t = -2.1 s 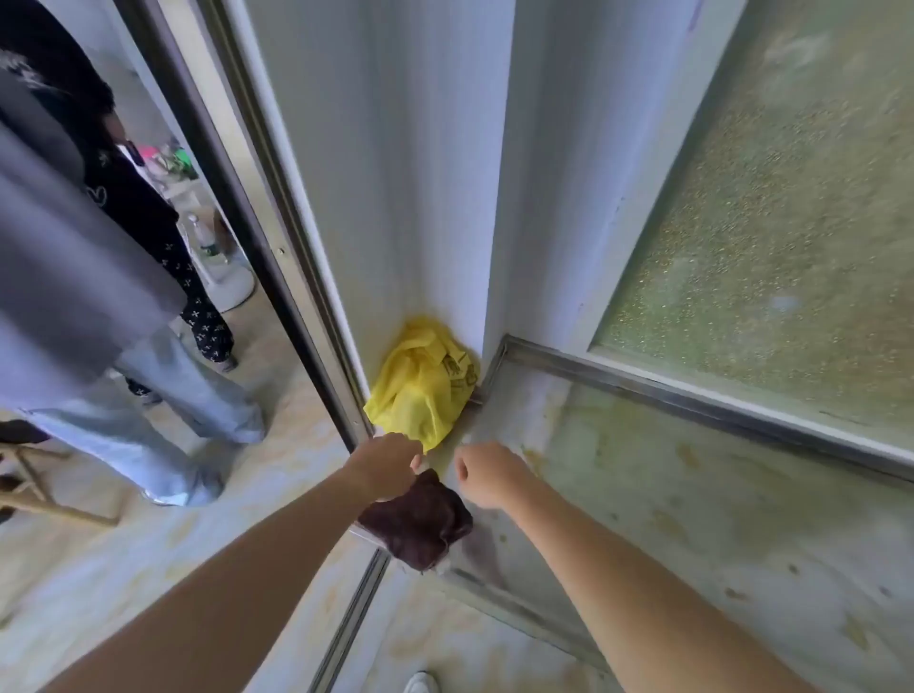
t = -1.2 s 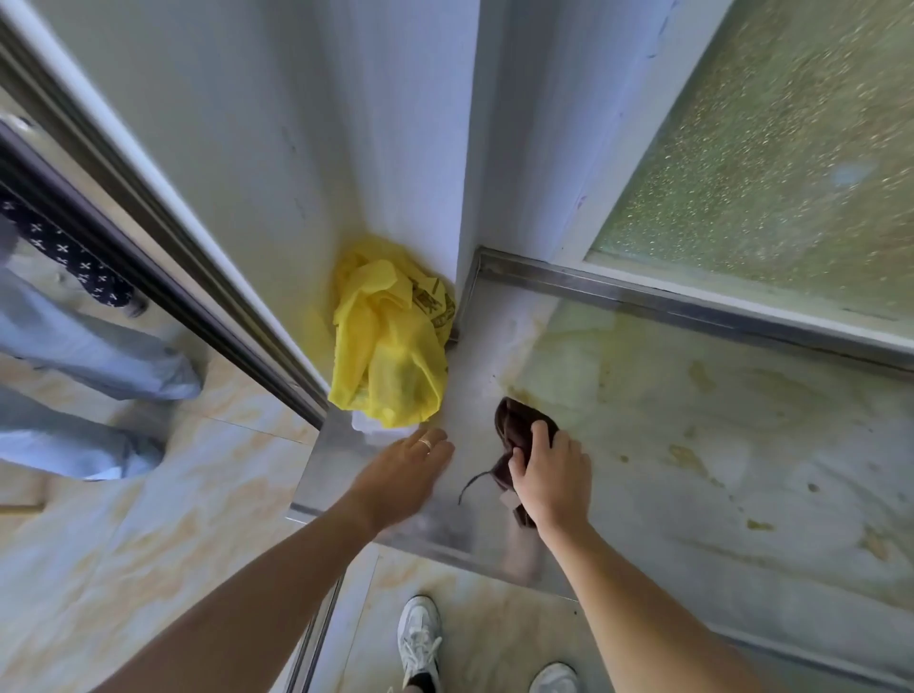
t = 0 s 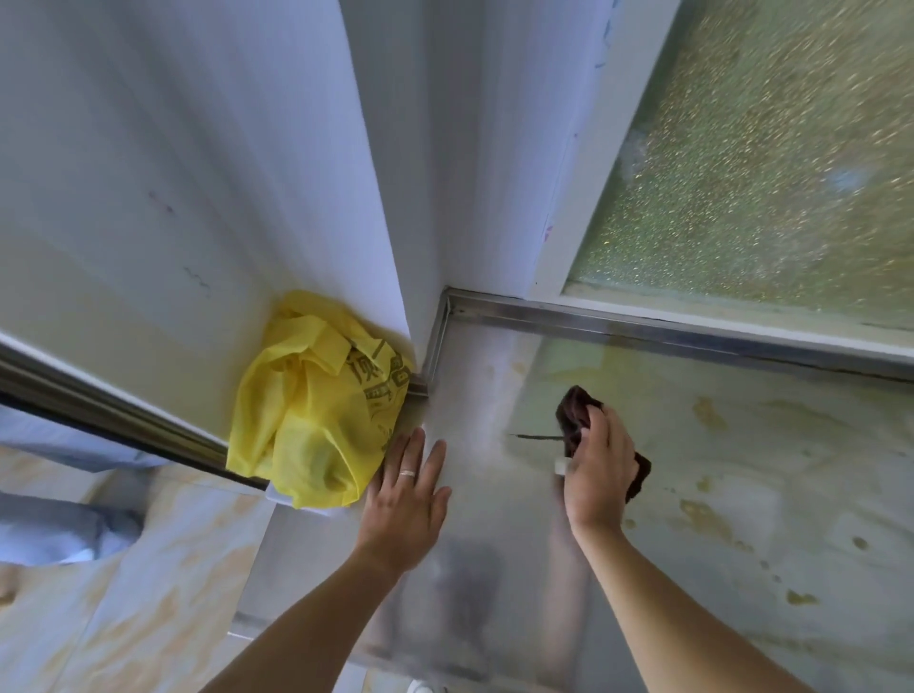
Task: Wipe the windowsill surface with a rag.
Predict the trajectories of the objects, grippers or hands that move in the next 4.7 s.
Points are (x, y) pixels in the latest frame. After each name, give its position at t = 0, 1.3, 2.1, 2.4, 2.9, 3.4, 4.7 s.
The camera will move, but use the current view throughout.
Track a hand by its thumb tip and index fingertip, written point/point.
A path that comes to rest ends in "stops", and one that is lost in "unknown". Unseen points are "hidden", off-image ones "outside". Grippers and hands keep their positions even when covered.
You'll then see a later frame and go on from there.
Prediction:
dark brown rag: (597, 440) (570, 369) (604, 410) (593, 376) (642, 434) (618, 588) (711, 514)
left hand: (440, 489)/(432, 449) (474, 449)/(462, 411) (514, 415)/(502, 379) (517, 411)/(505, 374) (520, 418)/(508, 379) (556, 492)/(544, 453) (591, 467)/(578, 422)
right hand: (586, 449)/(596, 420) (542, 367)/(554, 340) (567, 416)/(583, 385) (564, 384)/(564, 353) (606, 434)/(611, 401) (572, 601)/(583, 545) (676, 512)/(677, 474)

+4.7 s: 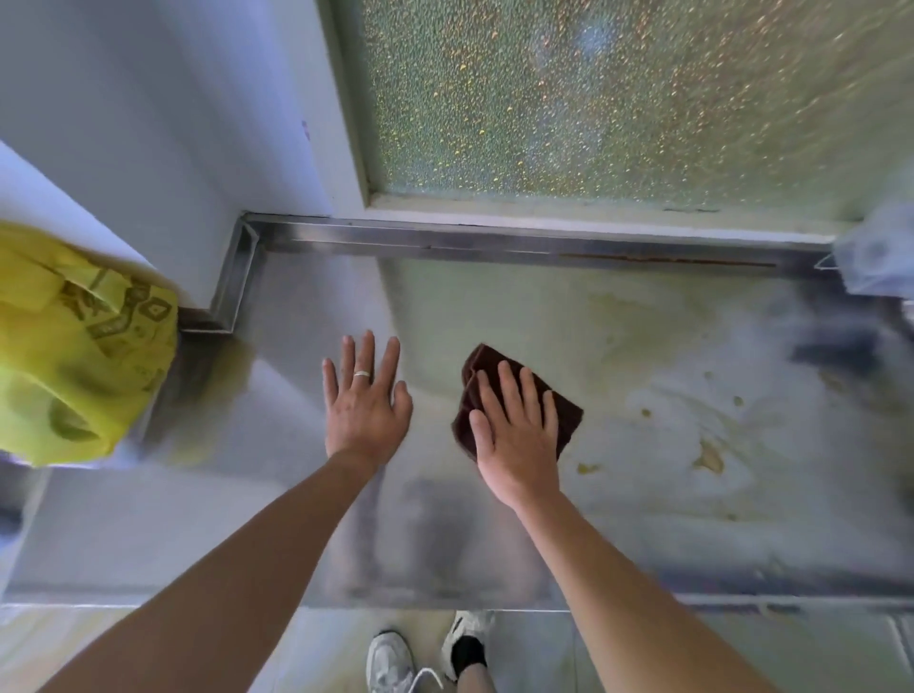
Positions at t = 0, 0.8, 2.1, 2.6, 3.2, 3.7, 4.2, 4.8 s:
dark brown rag: (514, 409) (583, 394) (640, 307) (724, 317) (652, 304) (781, 343) (769, 304) (638, 295)
left hand: (398, 382)/(388, 339) (489, 364)/(481, 326) (553, 326)/(540, 298) (554, 326)/(540, 298) (556, 327)/(543, 300) (588, 319)/(570, 294) (585, 321)/(567, 297) (589, 319)/(575, 297)
right hand: (480, 412)/(487, 377) (556, 401)/(557, 363) (628, 308)/(627, 294) (697, 298)/(727, 288) (637, 306)/(627, 286) (761, 323)/(800, 316) (751, 283)/(776, 275) (620, 296)/(617, 265)

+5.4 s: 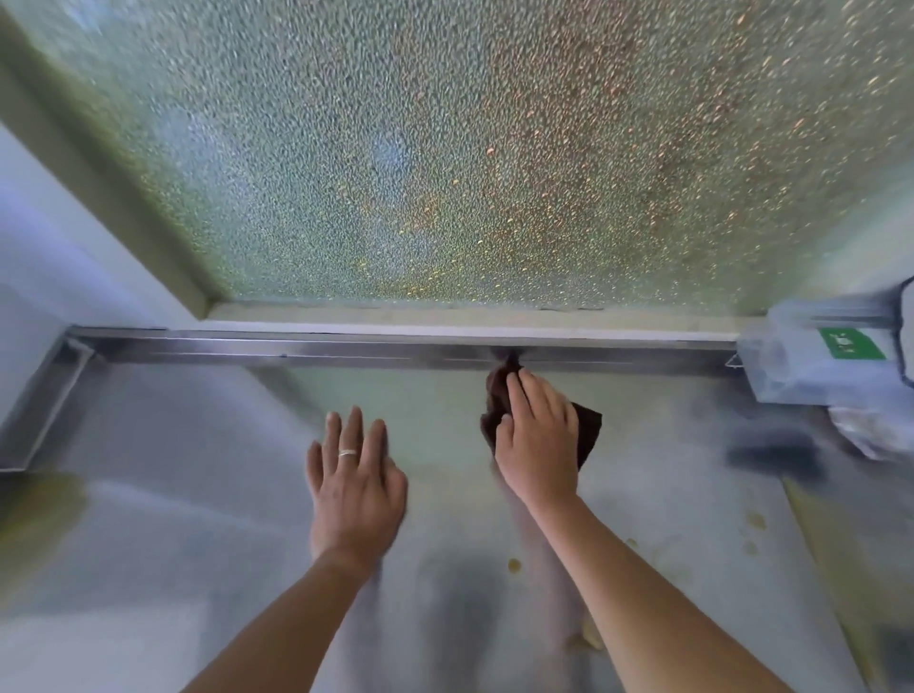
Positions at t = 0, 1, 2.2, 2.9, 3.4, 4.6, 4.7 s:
dark brown rag: (537, 421) (458, 474) (582, 403) outside (631, 605) (607, 686) outside
left hand: (386, 464)/(378, 429) (381, 466)/(376, 427) (444, 507)/(443, 454) (442, 575)/(448, 517) (513, 543)/(507, 487) (524, 584)/(518, 523) (520, 591)/(519, 530)
right hand: (513, 417)/(515, 382) (430, 488)/(422, 443) (562, 408)/(558, 374) outside/(499, 643) (603, 609)/(605, 544) (564, 690)/(578, 616) outside/(566, 644)

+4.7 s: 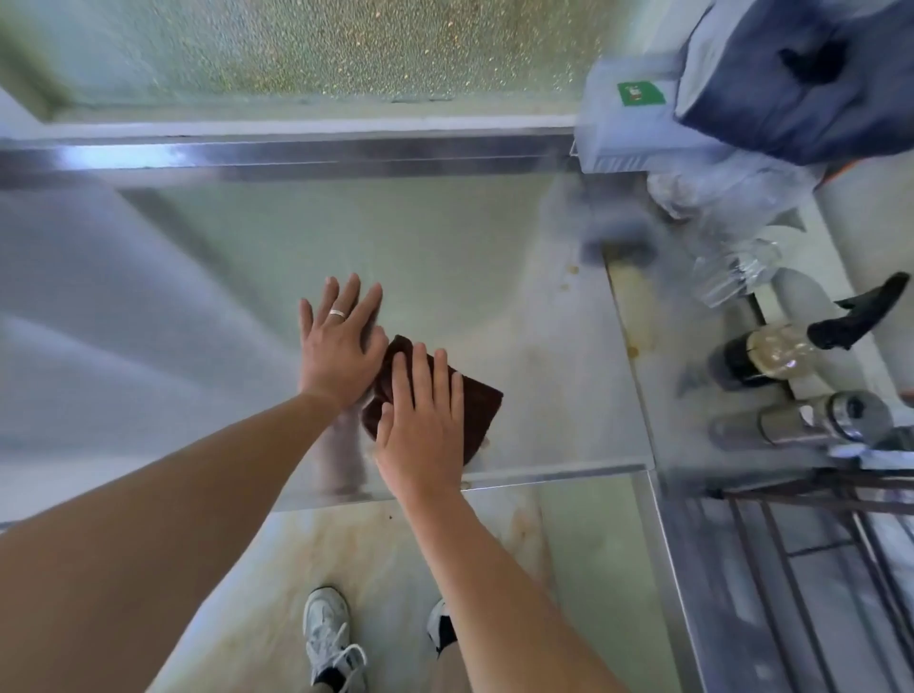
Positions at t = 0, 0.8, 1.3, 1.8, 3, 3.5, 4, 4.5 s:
dark brown rag: (431, 403) (615, 385) (632, 298) (612, 230) (575, 310) (604, 236) (562, 216) (561, 221)
left hand: (374, 329)/(375, 288) (463, 322)/(464, 284) (469, 285)/(460, 248) (475, 279)/(463, 243) (451, 265)/(450, 242) (454, 249)/(449, 219) stops
right hand: (392, 406)/(408, 357) (585, 378)/(607, 341) (605, 286)/(628, 259) (582, 220)/(594, 195) (543, 306)/(543, 271) (589, 204)/(605, 187) (537, 193)/(548, 166) (540, 198)/(558, 175)

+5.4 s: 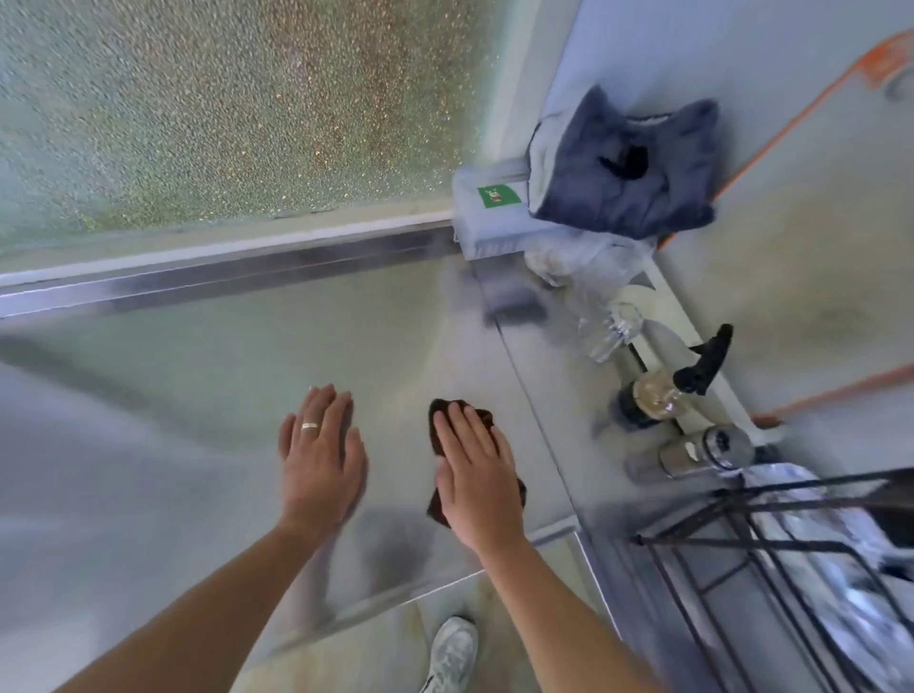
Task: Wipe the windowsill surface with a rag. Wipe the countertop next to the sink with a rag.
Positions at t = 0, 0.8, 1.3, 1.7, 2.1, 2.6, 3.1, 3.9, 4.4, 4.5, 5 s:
dark brown rag: (471, 460) (412, 425) (443, 459) (430, 334) (308, 353) (373, 636) outside hidden hidden outside outside
left hand: (347, 431)/(346, 400) (326, 455)/(328, 420) (190, 463)/(192, 421) (193, 452)/(178, 409) (193, 449)/(176, 405) (235, 533)/(244, 494) outside outside outside outside outside
right hand: (447, 455)/(445, 414) (378, 420)/(378, 380) (430, 449)/(434, 411) (414, 320)/(431, 294) (289, 354)/(271, 325) (357, 586)/(340, 559) outside unknown

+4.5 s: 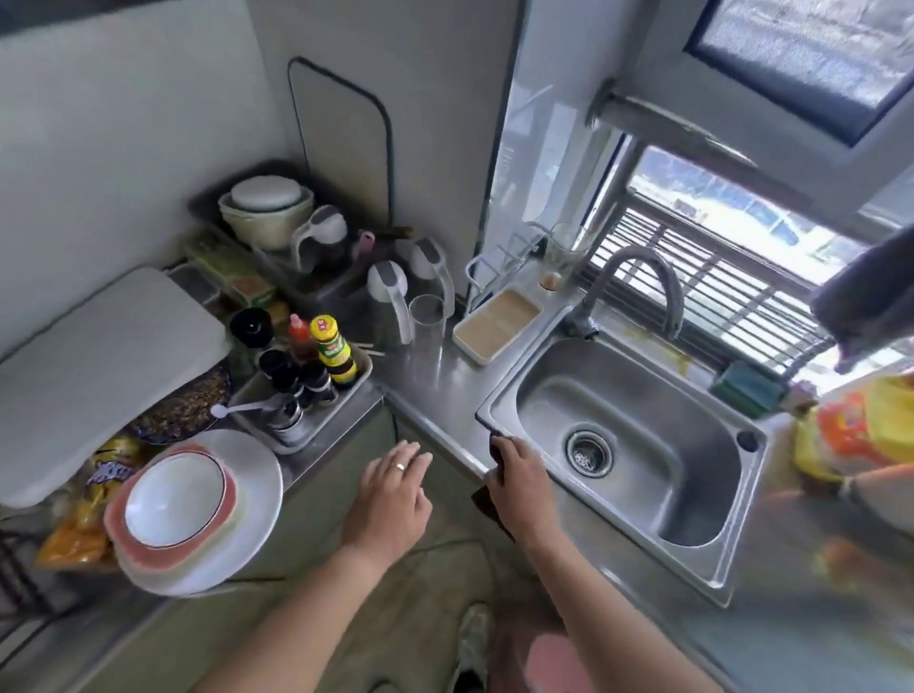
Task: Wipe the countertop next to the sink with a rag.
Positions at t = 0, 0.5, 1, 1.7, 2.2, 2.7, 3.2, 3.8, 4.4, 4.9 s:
dark brown rag: (497, 493) (536, 472) (674, 576) (760, 621) (830, 570) outside outside (817, 590) outside (814, 598)
left hand: (414, 501)/(425, 470) (502, 451)/(502, 417) (522, 494)/(515, 448) (669, 577)/(685, 539) (739, 588)/(749, 544) (763, 592)/(775, 550) (776, 575)/(781, 533) (787, 565)/(783, 532) stops
right hand: (497, 471)/(494, 445) (512, 488)/(518, 449) (651, 594)/(653, 544) (748, 625)/(760, 585) (822, 568)/(831, 541) outside (913, 629)/outside (796, 590)/(792, 549) outside (802, 611)/(796, 564)

